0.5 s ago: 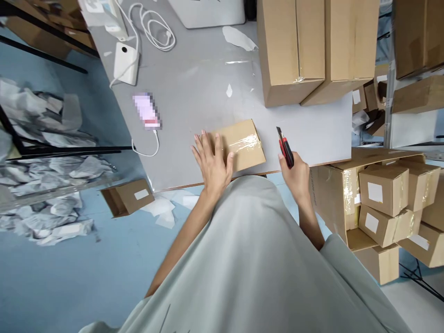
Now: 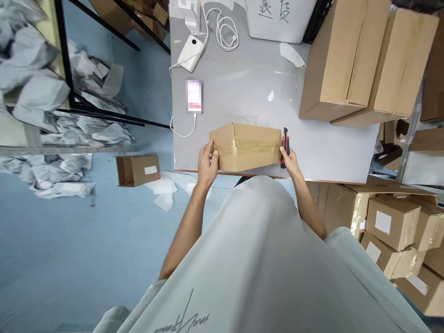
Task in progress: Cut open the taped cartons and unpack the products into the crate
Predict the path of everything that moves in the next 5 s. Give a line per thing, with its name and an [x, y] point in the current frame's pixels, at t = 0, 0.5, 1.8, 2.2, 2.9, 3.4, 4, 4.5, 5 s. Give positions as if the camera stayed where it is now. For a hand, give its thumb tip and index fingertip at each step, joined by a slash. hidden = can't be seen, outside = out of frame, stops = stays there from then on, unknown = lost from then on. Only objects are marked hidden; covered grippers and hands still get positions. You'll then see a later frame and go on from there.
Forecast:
small cardboard carton: [246, 147] [267, 149] [258, 149] [264, 149] [266, 149] [264, 147] [261, 148] [249, 146] [278, 152]
red and black utility knife: [285, 147] [299, 152] [246, 153] [265, 152] [283, 151] [269, 150] [329, 148] [292, 148] [312, 146]
left hand: [216, 150]/[213, 140] [240, 145]/[242, 138] [240, 161]/[243, 143] [242, 161]/[243, 143] [245, 158]/[242, 141] [245, 156]/[242, 141] [241, 155]/[239, 142] [221, 149]/[220, 141] unknown
right hand: [281, 144]/[280, 149] [293, 154]/[296, 153] [252, 154]/[254, 151] [270, 151]/[271, 151] [287, 154]/[282, 148] [275, 154]/[271, 147] [328, 151]/[329, 149] [283, 148]/[286, 157] [301, 147]/[305, 152]

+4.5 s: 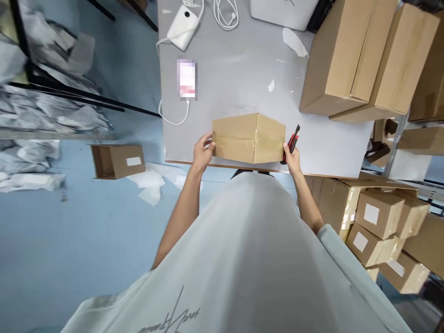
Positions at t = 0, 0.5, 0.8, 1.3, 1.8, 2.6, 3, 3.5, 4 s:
small cardboard carton: [248, 138] [279, 144] [279, 144] [277, 144] [276, 146] [277, 143] [277, 139] stops
red and black utility knife: [293, 142] [313, 139] [313, 143] [257, 156] [252, 154] [314, 155] [313, 154] [313, 150] [307, 147]
right hand: [284, 141]/[286, 150] [303, 140]/[306, 145] [308, 145]/[309, 149] [260, 163]/[261, 149] [255, 174]/[262, 154] [303, 155]/[303, 158] [303, 156]/[299, 162] [306, 157]/[306, 146] [297, 159]/[303, 145]

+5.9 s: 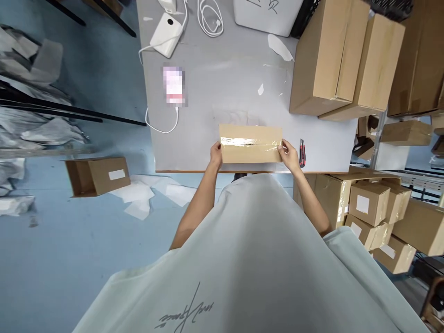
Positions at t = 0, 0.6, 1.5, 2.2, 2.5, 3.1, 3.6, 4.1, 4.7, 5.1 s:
small cardboard carton: [250, 144] [250, 145] [253, 148] [253, 149] [255, 149] [259, 145] [259, 150] [263, 150] [266, 145] [270, 161]
small peach-colored book: hidden hidden hidden [256, 145] [256, 145] [256, 145] [256, 145] [263, 147] [263, 149] [264, 151]
translucent white wrapping sheet: hidden hidden hidden [259, 145] [259, 145] [259, 145] [259, 145] [269, 144] [275, 145] [283, 146]
right hand: [278, 144]/[278, 138] [270, 143]/[268, 132] [270, 144]/[270, 134] [274, 116]/[275, 113] [271, 110]/[279, 119] [262, 152]/[259, 151] [285, 157]/[284, 158] [275, 164]/[272, 160] [274, 162]/[271, 159] [258, 161]/[265, 131]

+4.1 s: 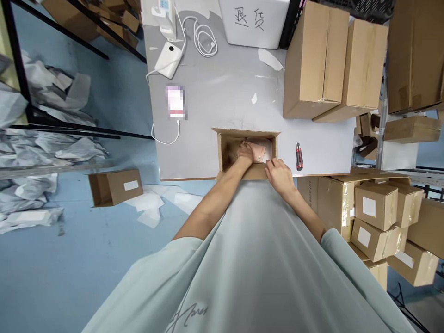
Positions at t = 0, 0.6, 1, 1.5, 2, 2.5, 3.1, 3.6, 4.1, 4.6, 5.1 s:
small cardboard carton: [247, 154] [252, 146] [201, 169] stops
small peach-colored book: [257, 152] [253, 153] [248, 155] [242, 157] [251, 172] [285, 170] [292, 165] [246, 146] [235, 133] [246, 138] [242, 141]
translucent white wrapping sheet: [259, 149] [255, 149] [248, 149] [204, 165] [218, 172] [211, 166] [256, 157] hidden hidden hidden hidden
right hand: [267, 168]/[265, 164] [266, 165]/[264, 163] [246, 165]/[251, 136] [239, 155]/[241, 144] [244, 170]/[248, 141] [293, 167]/[275, 155] [299, 161]/[277, 148] [261, 148]/[256, 145] [253, 146]/[254, 132] [255, 145]/[248, 141] [253, 145]/[247, 138]

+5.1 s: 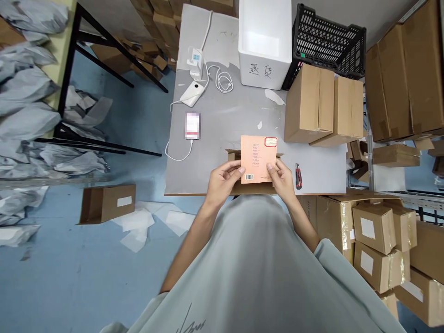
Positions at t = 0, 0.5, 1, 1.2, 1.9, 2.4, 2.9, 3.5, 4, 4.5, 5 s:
small peach-colored book: [258, 159] [259, 161] [265, 162] [264, 165] [265, 158] [265, 166] [270, 166] [261, 176] [257, 166] [260, 164] [259, 159]
left hand: [247, 167]/[247, 163] [249, 164]/[250, 164] [254, 169]/[249, 157] [252, 170]/[252, 168] [263, 182]/[263, 172] [254, 171]/[253, 167] [263, 179]/[262, 168] [245, 172]/[246, 172] [246, 173]/[242, 164] [249, 162]/[248, 165] [247, 163]/[248, 163]
right hand: [268, 163]/[260, 158] [263, 172]/[267, 158] [271, 169]/[263, 167] [273, 172]/[263, 170] [267, 172]/[261, 164] [276, 169]/[268, 161] [271, 172]/[264, 170] [269, 178]/[261, 176] [271, 173]/[269, 158] [272, 163]/[268, 174] [275, 165]/[265, 165]

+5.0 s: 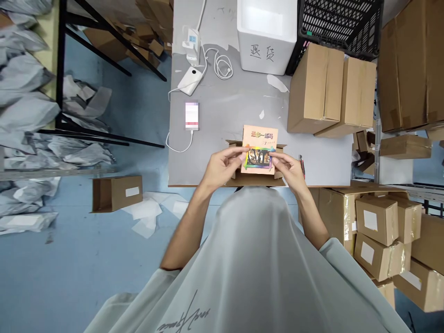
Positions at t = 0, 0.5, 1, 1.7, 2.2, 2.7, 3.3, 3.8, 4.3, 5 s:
small cardboard carton: [254, 174] [254, 174] [254, 174] [254, 174] [254, 174] [254, 174] [254, 174] [254, 174] [211, 158] outside
small peach-colored book: [259, 150] [267, 148] [267, 156] [266, 148] [251, 166] [260, 113] [257, 25] [257, 25] [257, 25] hidden
left hand: [246, 154]/[248, 154] [262, 172]/[262, 167] [256, 165]/[255, 161] [247, 162]/[246, 149] [224, 153]/[224, 152] [243, 104]/[248, 102] outside [220, 137]/[219, 147] [192, 164]/[199, 166] [22, 292]/[46, 277]
right hand: [276, 156]/[266, 156] [265, 161]/[260, 157] [271, 160]/[265, 156] [264, 161]/[261, 162] [241, 161]/[240, 157] [266, 103]/[264, 109] [271, 3]/[271, 4] [291, 144]/[288, 150] [252, 163]/[253, 159] [22, 235]/[61, 216]

